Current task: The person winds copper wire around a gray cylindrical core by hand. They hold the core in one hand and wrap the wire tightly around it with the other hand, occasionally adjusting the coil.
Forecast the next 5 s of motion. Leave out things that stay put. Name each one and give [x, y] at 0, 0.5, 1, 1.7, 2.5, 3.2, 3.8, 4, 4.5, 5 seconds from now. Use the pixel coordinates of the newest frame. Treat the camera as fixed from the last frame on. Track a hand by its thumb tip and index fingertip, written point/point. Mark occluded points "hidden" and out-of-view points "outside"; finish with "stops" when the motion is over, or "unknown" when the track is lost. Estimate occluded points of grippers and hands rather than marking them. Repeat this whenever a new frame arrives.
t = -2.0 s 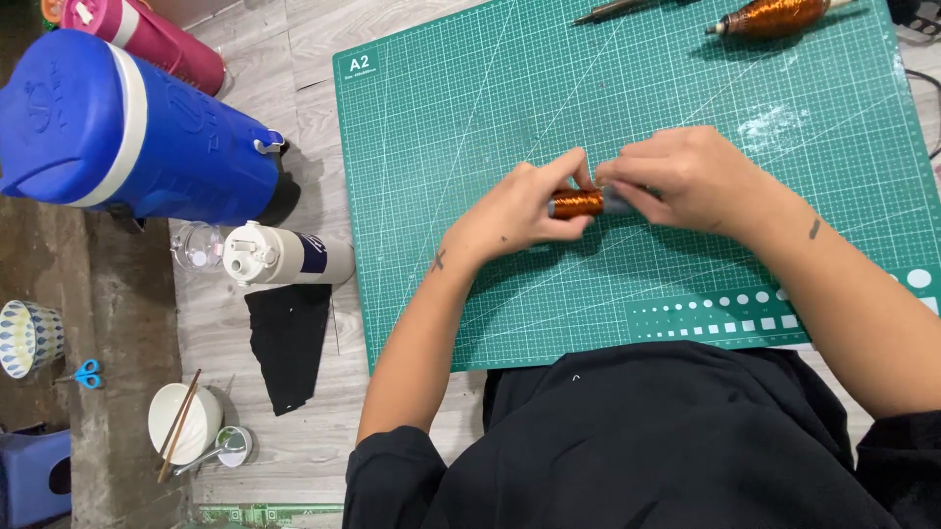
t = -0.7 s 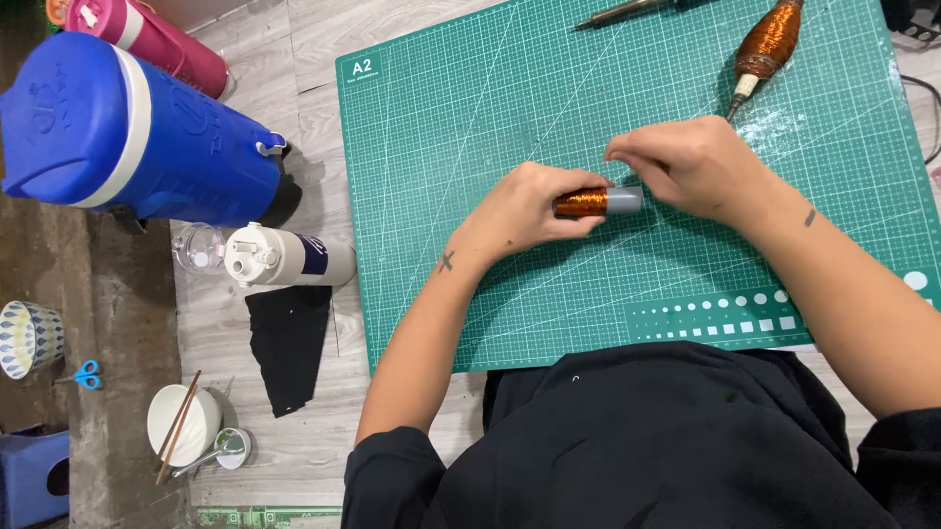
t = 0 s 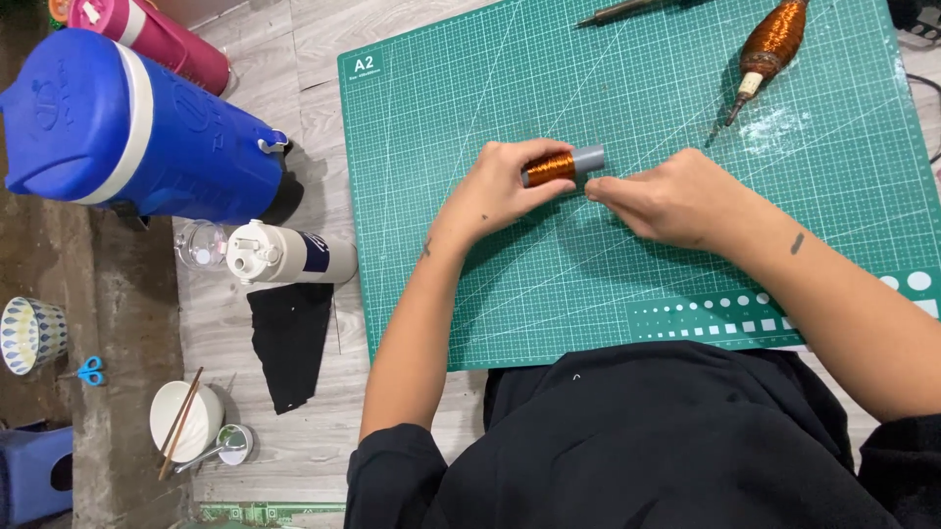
gray tube wound with copper wire: [563, 166] [591, 195] [588, 203] [574, 178] [570, 168] [583, 187] [602, 209] [599, 192] [565, 132] [547, 111]
left hand: [567, 185]/[571, 146] [592, 224]/[590, 175] [587, 225]/[585, 184] [574, 195]/[568, 167] [577, 189]/[588, 149] [587, 204]/[598, 166] [603, 230]/[608, 179] [612, 224]/[614, 176] [578, 150]/[583, 120] [556, 128]/[573, 116]
right hand: [613, 190]/[601, 197] [630, 186]/[603, 181] [623, 160]/[612, 173] [614, 198]/[608, 204] [620, 195]/[609, 189] [616, 172]/[615, 170] [630, 180]/[624, 181] [639, 182]/[622, 173] [619, 186]/[603, 124] [627, 193]/[593, 123]

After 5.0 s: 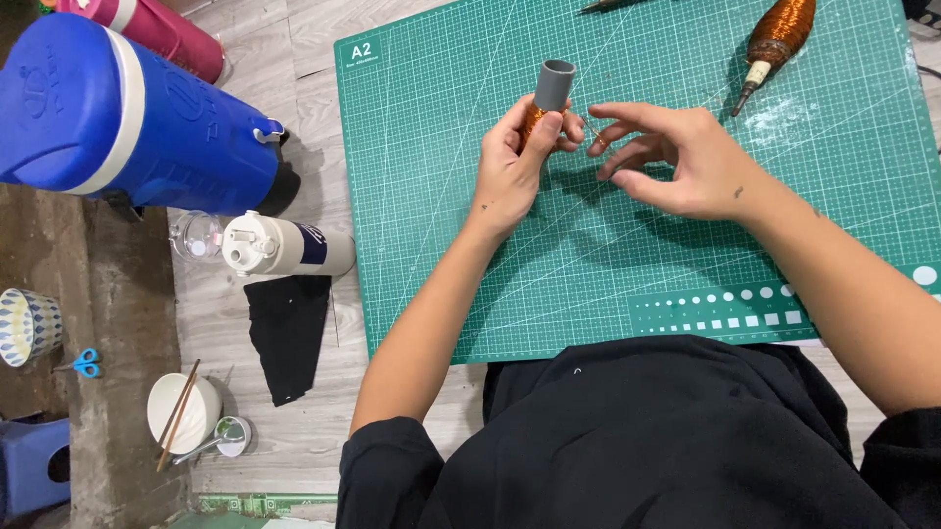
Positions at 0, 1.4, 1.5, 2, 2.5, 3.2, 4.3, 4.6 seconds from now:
gray tube wound with copper wire: [547, 100] [562, 108] [559, 106] [556, 102] [547, 97] [552, 99] [596, 140] [564, 119]
left hand: [557, 117]/[574, 105] [574, 124]/[587, 113] [570, 121]/[585, 107] [567, 117]/[583, 107] [555, 111]/[575, 102] [563, 114]/[577, 105] [612, 160]/[614, 127] [580, 134]/[584, 114]
right hand: [629, 184]/[595, 112] [641, 124]/[629, 112] [647, 119]/[630, 106] [637, 131]/[627, 104] [671, 106]/[662, 81] [677, 106]/[672, 85] [636, 126]/[635, 116] [654, 133]/[639, 126]

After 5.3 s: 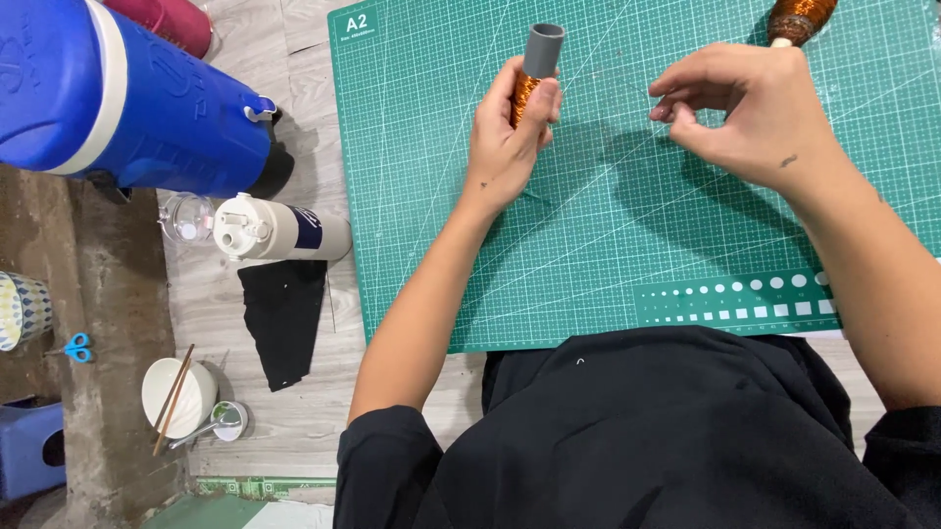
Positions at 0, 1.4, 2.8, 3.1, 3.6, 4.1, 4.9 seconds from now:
gray tube wound with copper wire: [535, 71] [520, 58] [449, 42] [505, 73] [578, 116] [569, 92] [546, 107]
left hand: [552, 85]/[559, 66] [532, 68]/[553, 65] [463, 43]/[477, 61] [524, 91]/[528, 85] [593, 127]/[591, 123] [577, 101]/[586, 121] [559, 117]/[557, 108]
right hand: [680, 115]/[661, 94] [719, 60]/outside [672, 188]/[708, 233] [674, 226]/[644, 186] [589, 132]/[587, 112] [602, 129]/[617, 100] [602, 152]/[596, 166]

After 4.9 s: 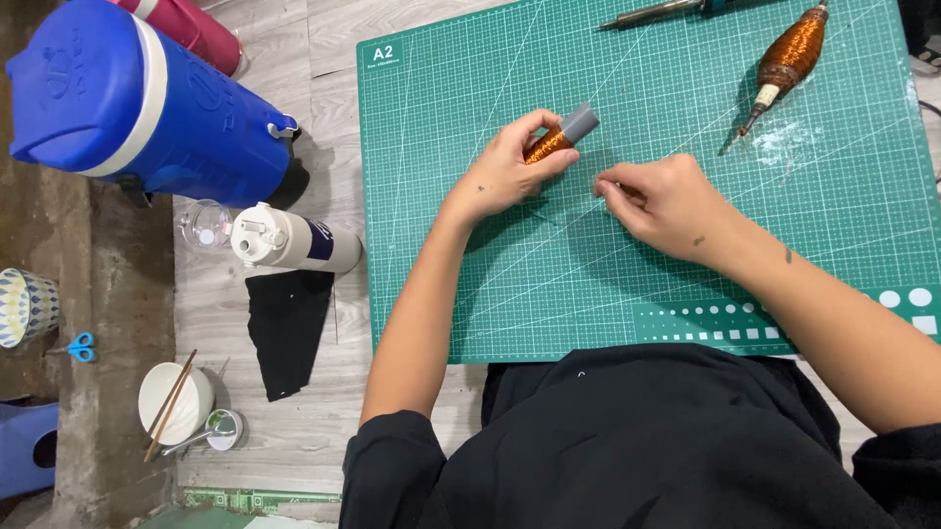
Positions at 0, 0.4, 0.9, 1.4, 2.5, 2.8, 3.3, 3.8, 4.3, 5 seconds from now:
gray tube wound with copper wire: [560, 137] [585, 180] [584, 172] [610, 221] [581, 170] [601, 218] [602, 215] [572, 166] [563, 155] [576, 179]
left hand: [572, 146]/[570, 138] [584, 201]/[594, 168] [575, 198]/[577, 163] [593, 236]/[606, 214] [564, 195]/[571, 168] [579, 236]/[601, 216] [579, 236]/[591, 208] [554, 192]/[555, 168] [554, 188]/[564, 145] [557, 202]/[570, 174]
right hand: [610, 181]/[604, 194] [620, 174]/[611, 187] [612, 203]/[601, 216] [637, 159]/[625, 176] [605, 205]/[616, 219] [617, 170]/[625, 187] [623, 176]/[637, 200] [594, 215]/[621, 233] [604, 208]/[584, 208] [610, 198]/[612, 216]

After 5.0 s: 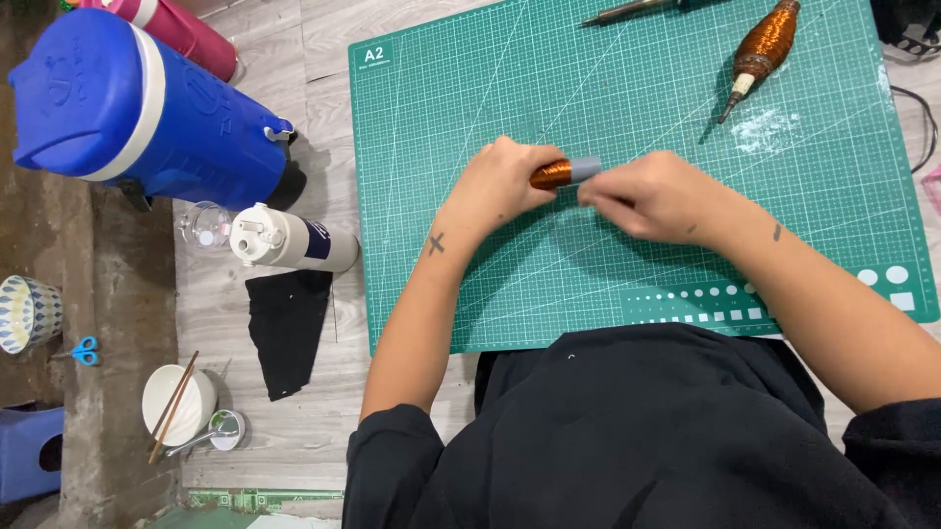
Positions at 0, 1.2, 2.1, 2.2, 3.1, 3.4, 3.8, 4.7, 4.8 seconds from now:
gray tube wound with copper wire: [565, 173] [568, 168] [591, 201] [588, 199] [564, 162] [583, 194] [580, 184] [568, 172] [562, 166]
left hand: [546, 198]/[559, 169] [554, 193]/[565, 164] [568, 218]/[585, 195] [574, 215]/[591, 195] [556, 186]/[568, 158] [560, 214]/[578, 183] [560, 204]/[588, 183] [553, 197]/[576, 180] [549, 187]/[566, 172]
right hand: [597, 191]/[600, 209] [599, 185]/[602, 206] [616, 146]/[611, 163] [613, 160]/[612, 176] [598, 201]/[582, 215] [614, 165]/[600, 182] [615, 178]/[618, 197] [604, 194]/[617, 215] [596, 200]/[615, 226]

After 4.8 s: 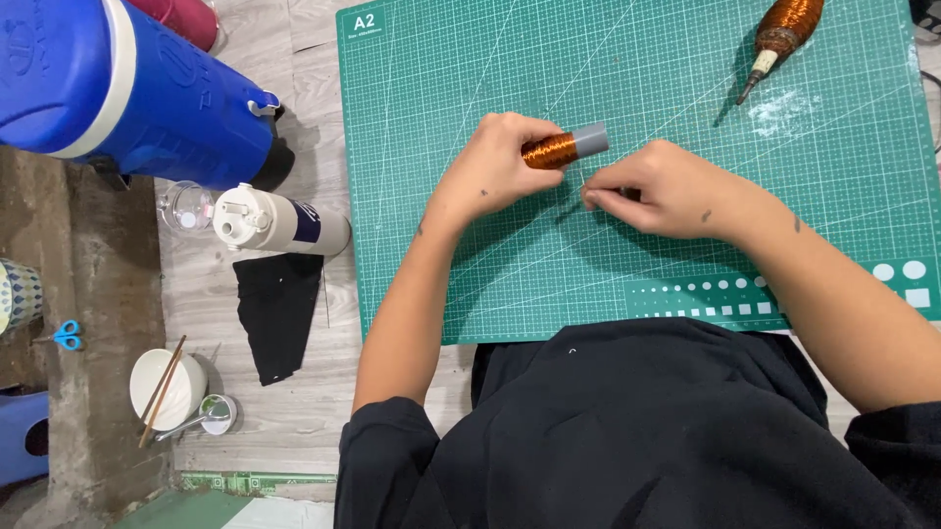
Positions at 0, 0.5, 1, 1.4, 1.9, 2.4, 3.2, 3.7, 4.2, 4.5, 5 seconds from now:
gray tube wound with copper wire: [563, 147] [580, 181] [589, 196] [568, 153] [574, 155] [590, 204] [571, 156] [585, 201] [596, 210] [587, 186] [581, 177]
left hand: [549, 169]/[567, 153] [560, 205]/[584, 192] [566, 224]/[584, 217] [567, 182]/[563, 175] [565, 189]/[589, 171] [563, 223]/[594, 212] [559, 188]/[566, 176] [556, 222]/[570, 214] [565, 226]/[579, 221] [566, 206]/[587, 192] [566, 185]/[570, 177]
right hand: [599, 183]/[618, 211] [618, 152]/[614, 173] [619, 139]/[612, 165] [600, 186]/[620, 211] [604, 182]/[605, 197] [613, 157]/[612, 180] [612, 204]/[598, 203] [618, 169]/[607, 166] [620, 160]/[610, 156] [638, 187]/[606, 174] [618, 173]/[604, 166]

